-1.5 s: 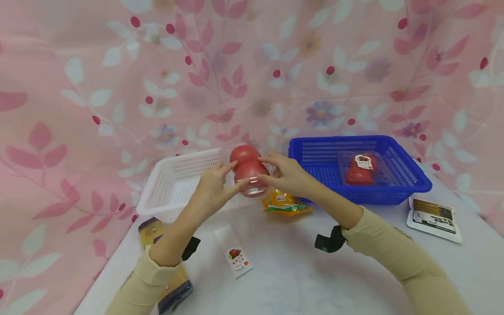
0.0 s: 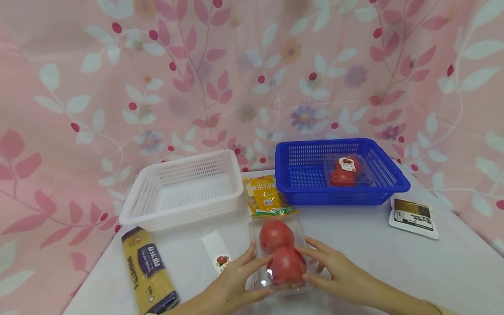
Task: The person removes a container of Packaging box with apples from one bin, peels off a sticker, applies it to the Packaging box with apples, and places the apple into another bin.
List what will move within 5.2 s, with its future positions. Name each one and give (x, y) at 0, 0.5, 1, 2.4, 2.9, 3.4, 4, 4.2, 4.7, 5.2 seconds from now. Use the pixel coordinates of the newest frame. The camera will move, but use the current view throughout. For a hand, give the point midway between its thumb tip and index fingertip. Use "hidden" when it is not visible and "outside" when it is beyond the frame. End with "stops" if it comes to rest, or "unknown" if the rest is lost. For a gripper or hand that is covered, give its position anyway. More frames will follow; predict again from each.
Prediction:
white fruit label sticker: (223, 262) (223, 262) (223, 262) (223, 262) (223, 262) (223, 262) (228, 262) (234, 259) (238, 275) (240, 273)
white sticker backing strip: (218, 253) (218, 253) (218, 253) (218, 253) (218, 253) (218, 253) (223, 260) (226, 257) (231, 272) (230, 272)
left hand: (272, 275) (268, 274) (266, 274) (227, 275) (223, 274) (223, 264) (221, 268) (225, 267) (230, 272) (224, 277)
right hand: (298, 263) (295, 260) (294, 260) (283, 264) (266, 277) (265, 283) stops

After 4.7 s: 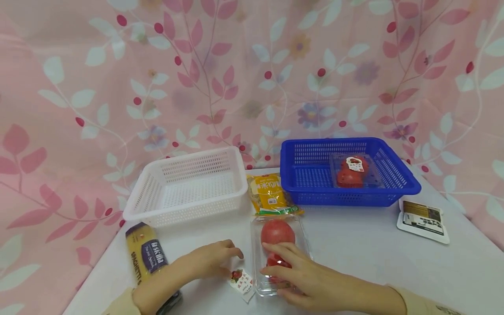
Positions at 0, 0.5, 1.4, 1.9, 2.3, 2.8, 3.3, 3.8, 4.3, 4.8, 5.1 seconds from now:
white fruit label sticker: (242, 282) (242, 281) (236, 265) (241, 247) (266, 238) (281, 227) (293, 265) (288, 252) (281, 251) (274, 239) (272, 235)
white sticker backing strip: (235, 275) (232, 275) (225, 258) (227, 244) (252, 237) (263, 227) (275, 247) (277, 232) (276, 228) (270, 219) (268, 218)
left hand: (233, 272) (227, 276) (223, 254) (222, 237) (244, 230) (254, 223) (264, 223) (266, 222) stops
right hand: (267, 287) (270, 289) (268, 271) (265, 262) (271, 235) (280, 245) (281, 253) (281, 230) (277, 232) (275, 226) (274, 226)

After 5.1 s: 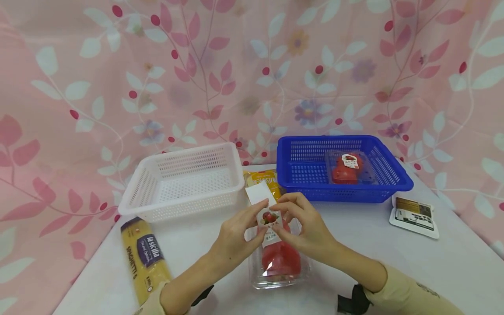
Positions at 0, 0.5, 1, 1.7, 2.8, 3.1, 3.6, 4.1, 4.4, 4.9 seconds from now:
white fruit label sticker: (271, 227) (270, 229) (273, 238) (268, 241) (263, 237) (269, 233) (277, 227) (279, 231) (277, 235) (279, 239)
white sticker backing strip: (265, 212) (263, 208) (263, 215) (250, 218) (222, 219) (218, 239) (216, 257) (216, 264) (212, 265) (211, 254)
left hand: (266, 217) (267, 221) (268, 224) (254, 225) (223, 215) (218, 227) (221, 241) (216, 253) (212, 256) (264, 257)
right hand: (270, 222) (269, 220) (270, 226) (269, 234) (269, 242) (276, 230) (282, 219) (278, 224) (276, 227) (277, 230)

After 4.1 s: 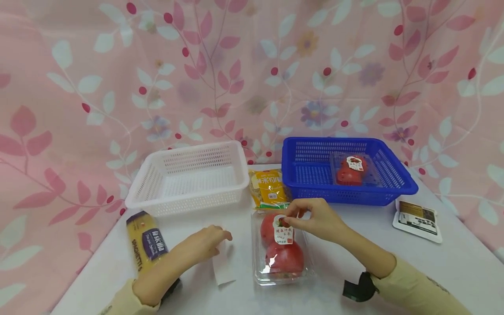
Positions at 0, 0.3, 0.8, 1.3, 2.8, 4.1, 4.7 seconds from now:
white sticker backing strip: (223, 258) (219, 259) (228, 248) stops
left hand: (220, 249) (216, 252) (269, 254) (284, 262) (288, 277) (283, 271) (267, 255)
right hand: (283, 222) (281, 225) (281, 228) (282, 228) (278, 244) (285, 226) (293, 233)

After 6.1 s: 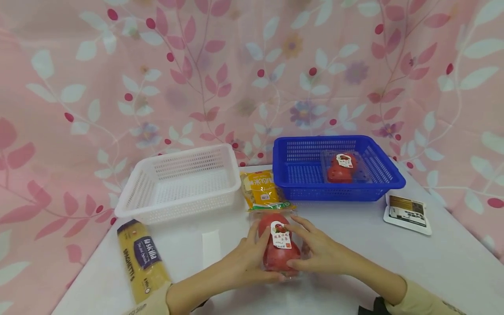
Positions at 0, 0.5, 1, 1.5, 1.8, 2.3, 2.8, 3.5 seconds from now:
clear plastic box of red apples: (278, 244) (289, 217) (296, 170) (302, 158) (303, 161) (304, 165) stops
white fruit label sticker: (280, 235) (291, 208) (298, 161) (303, 145) (304, 150) (305, 156) (307, 160) (306, 162)
left hand: (276, 250) (287, 223) (293, 174) (299, 154) (301, 157) (304, 165) (305, 172) (303, 171)
right hand: (284, 245) (295, 220) (302, 171) (305, 151) (307, 155) (306, 161) (309, 165) (308, 168)

